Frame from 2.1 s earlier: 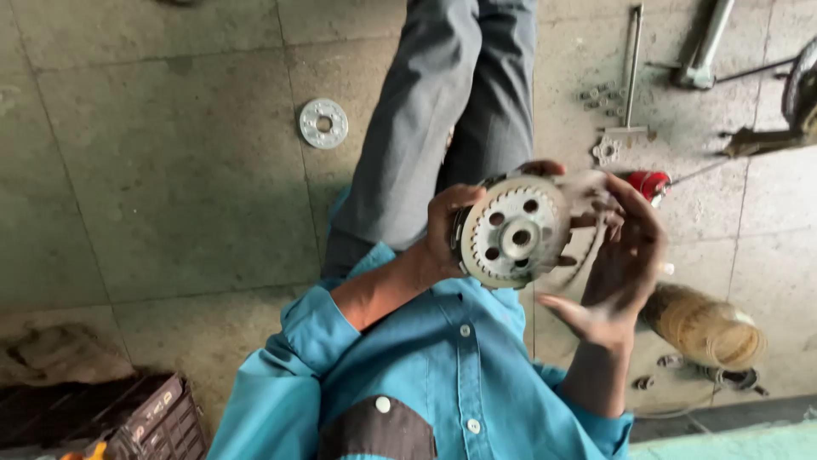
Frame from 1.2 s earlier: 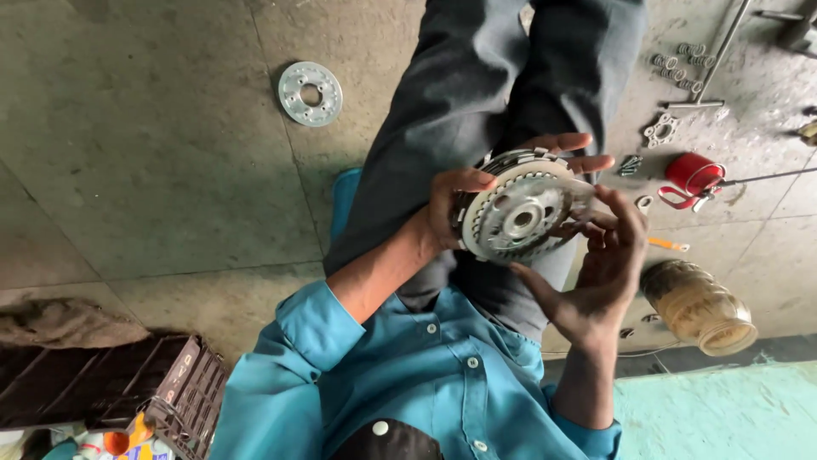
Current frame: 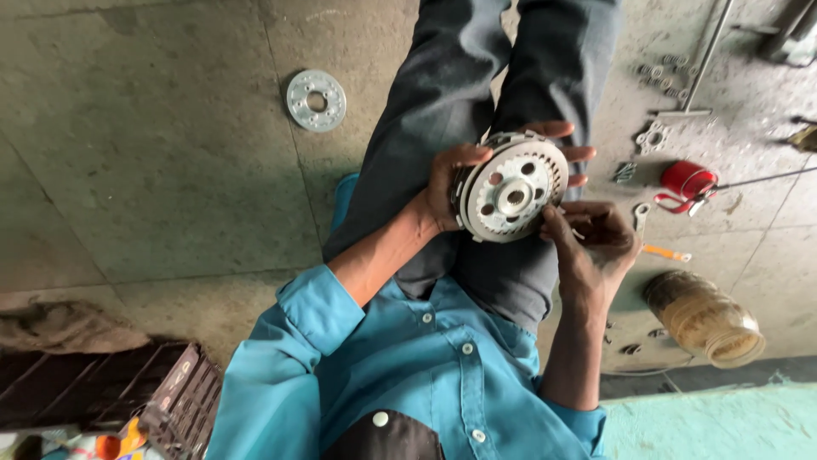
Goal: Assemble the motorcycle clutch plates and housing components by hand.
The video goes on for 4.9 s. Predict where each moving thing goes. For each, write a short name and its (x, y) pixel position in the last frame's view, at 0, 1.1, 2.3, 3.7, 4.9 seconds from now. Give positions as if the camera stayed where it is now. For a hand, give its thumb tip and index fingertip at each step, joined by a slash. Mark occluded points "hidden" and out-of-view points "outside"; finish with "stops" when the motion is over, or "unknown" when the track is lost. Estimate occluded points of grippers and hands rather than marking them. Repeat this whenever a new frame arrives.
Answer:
clutch hub with stacked plates: (511, 189) (505, 187) (488, 187) (511, 201) (576, 155)
thin toothed steel clutch ring: (517, 189) (511, 194) (660, 207) (605, 185) (651, 147)
left hand: (482, 160)/(567, 130) (488, 151)/(558, 134) (440, 153)/(556, 115) (476, 161)/(518, 179) (568, 103)/(632, 85)
right hand: (548, 209)/(561, 209) (486, 246)/(526, 154) (649, 240)/(661, 220) (570, 200)/(584, 194) (564, 226)/(607, 193)

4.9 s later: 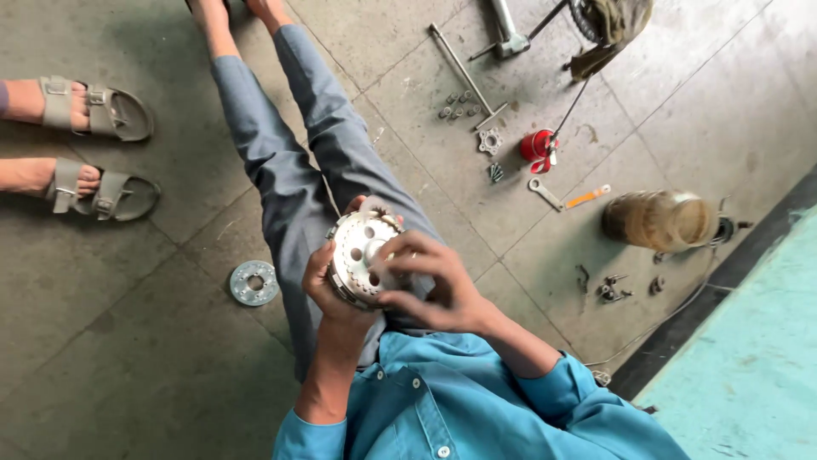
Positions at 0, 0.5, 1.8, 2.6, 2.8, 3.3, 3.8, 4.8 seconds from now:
clutch hub with stacked plates: (365, 257) (390, 226) (422, 266) (433, 266) (433, 267) (436, 262) (415, 258) (428, 228)
thin toothed steel clutch ring: (383, 227) (365, 190) (414, 215) (403, 236) (403, 239) (419, 257) (453, 195) (432, 229)
left hand: (323, 245)/(363, 199) (429, 215)/(367, 182) (391, 295)/(409, 244) (395, 290)/(426, 252) (395, 291)/(424, 249) (396, 274)/(439, 262) (394, 270)/(396, 245) (388, 237)/(406, 219)
right hand: (384, 303)/(383, 268) (433, 212)/(384, 194) (432, 301)/(407, 219) (421, 304)/(396, 238) (423, 306)/(395, 240) (424, 304)/(410, 238) (489, 187)/(487, 184) (462, 234)/(469, 221)

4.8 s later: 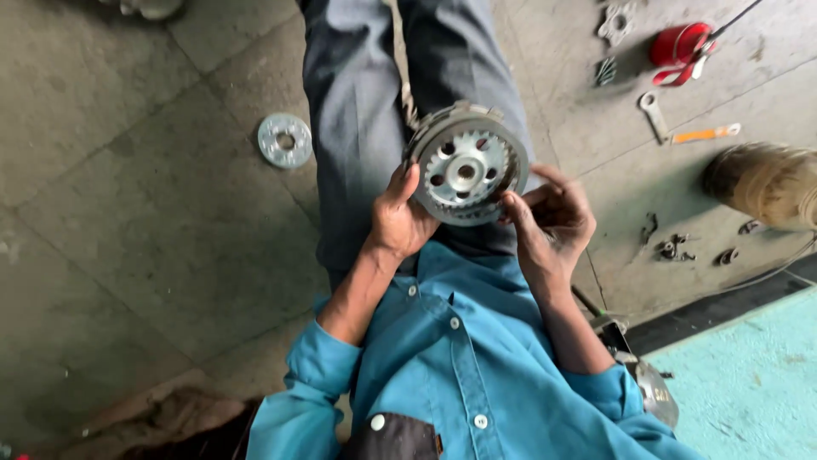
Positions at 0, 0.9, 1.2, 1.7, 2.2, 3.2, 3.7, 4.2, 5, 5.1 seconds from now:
clutch hub with stacked plates: (466, 164) (459, 165) (453, 169) (417, 184) (234, 332) (211, 363) (224, 358) (253, 314) (325, 215) (321, 208)
thin toothed steel clutch ring: (471, 170) (458, 171) (453, 176) (418, 191) (234, 337) (210, 367) (224, 364) (253, 319) (324, 217) (320, 210)
silver pressure plate with posts: (285, 141) (285, 141) (285, 141) (285, 141) (285, 141) (273, 224) (297, 201) (281, 229) (397, 181) (396, 173)
left hand: (410, 165)/(439, 142) (408, 167)/(432, 139) (412, 179)/(416, 156) (362, 200)/(373, 192) (215, 368)/(222, 334) (188, 407)/(192, 371) (201, 398)/(200, 367) (196, 337)/(205, 303) (272, 212)/(295, 183) (272, 206)/(289, 175)
right hand: (510, 190)/(525, 173) (493, 187)/(499, 162) (495, 186)/(500, 165) (471, 186)/(471, 169) (235, 316)/(228, 287) (300, 229)/(251, 221) (292, 199)/(279, 185) (253, 302)/(225, 186) (361, 218)/(346, 142) (353, 208)/(344, 128)

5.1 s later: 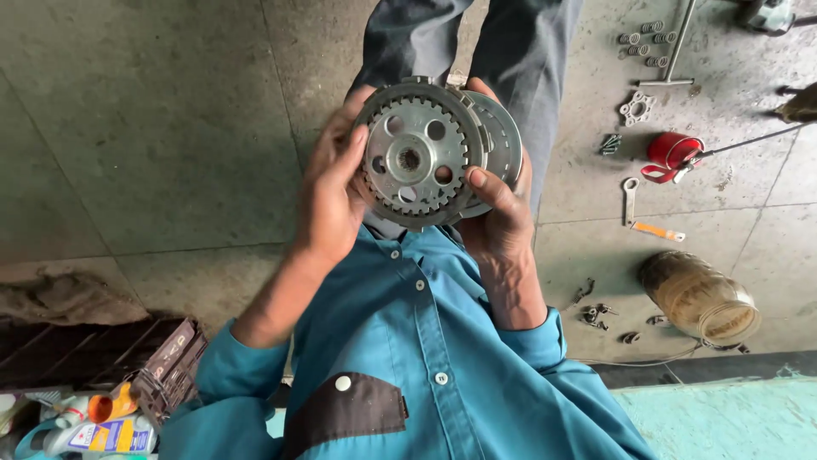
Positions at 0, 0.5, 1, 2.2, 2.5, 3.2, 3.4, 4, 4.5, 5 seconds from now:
clutch hub with stacked plates: (415, 155) (444, 110) (480, 132) (490, 156) (494, 159) (502, 173) (498, 237) (496, 304) (446, 185) (421, 177)
thin toothed steel clutch ring: (412, 156) (427, 103) hidden hidden hidden hidden hidden (495, 307) hidden hidden
silver pressure plate with posts: (490, 153) (510, 126) (532, 174) (523, 180) (523, 177) (531, 207) (517, 265) (488, 233) (465, 208) (447, 180)
left hand: (366, 129)/(390, 103) (444, 151)/(425, 109) (462, 131)/(470, 105) (469, 157)/(497, 127) (470, 157)/(499, 123) (481, 223)/(498, 157) (465, 279)/(496, 211) (432, 322)/(444, 316) (419, 262)/(411, 177) (393, 218)/(388, 167)
right hand: (471, 174)/(472, 84) (467, 161)/(520, 46) (462, 213)/(544, 141) (493, 218)/(513, 129) (482, 222)/(517, 127) (527, 238)/(567, 162) (553, 258)/(577, 199) (570, 359)/(567, 347) (496, 232)/(532, 181) (463, 205)/(473, 152)

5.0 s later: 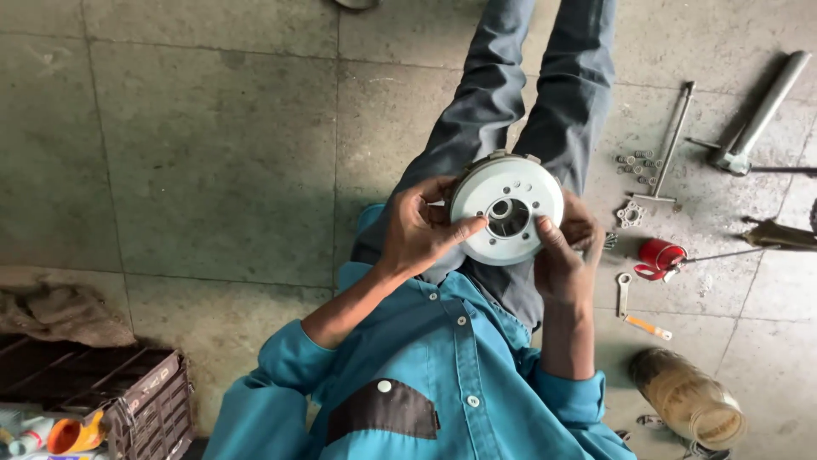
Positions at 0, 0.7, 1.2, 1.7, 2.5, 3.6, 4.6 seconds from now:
clutch hub with stacked plates: (503, 198) (517, 209) (516, 205) (528, 207) (508, 213) (505, 247) (518, 257)
silver pressure plate with posts: (507, 212) (529, 219) (611, 228) (586, 214) (582, 223) (538, 255) (538, 259)
left hand: (477, 224)/(473, 188) (506, 187)/(555, 164) (489, 193)/(543, 157) (506, 201)/(531, 168) (501, 167)/(507, 170) (513, 201)/(538, 201) (533, 210)/(552, 218)
right hand: (537, 222)/(543, 188) (498, 258)/(538, 176) (548, 271)/(614, 196) (611, 242)/(600, 180) (588, 250)/(619, 182) (507, 296)/(538, 221) (526, 311)/(547, 238)

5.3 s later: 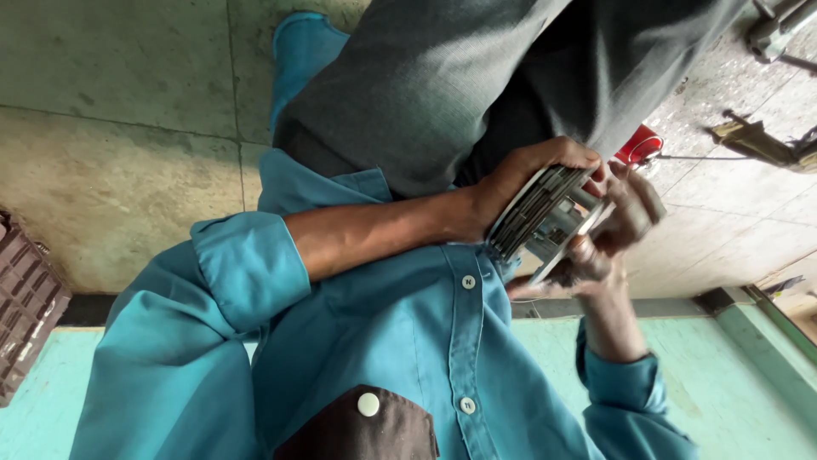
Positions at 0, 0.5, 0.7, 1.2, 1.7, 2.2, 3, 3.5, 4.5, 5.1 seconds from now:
clutch hub with stacked plates: (536, 212) (542, 208) (551, 202) (552, 213) (587, 174) (556, 157) (637, 238) (594, 197) (592, 185) (597, 192)
silver pressure plate with posts: (571, 240) (568, 220) (571, 218) (570, 222) (616, 179) (608, 111) (703, 241) (628, 206) (622, 192) (627, 199)
left hand: (582, 155)/(603, 178) (586, 159)/(611, 171) (596, 161)/(610, 168) (599, 156)/(608, 170) (568, 98)/(578, 69) (555, 112)/(535, 81) (719, 90)/(724, 120) (640, 95)/(643, 151) (636, 98)/(637, 140) (640, 112)/(638, 141)
right hand: (524, 236)/(569, 253) (512, 260)/(599, 211) (512, 261)/(609, 203) (514, 270)/(608, 207) (568, 242)/(633, 187) (605, 183)/(627, 131) outside (607, 302)/(704, 307) (640, 256)/(687, 225) (629, 284)/(712, 214)

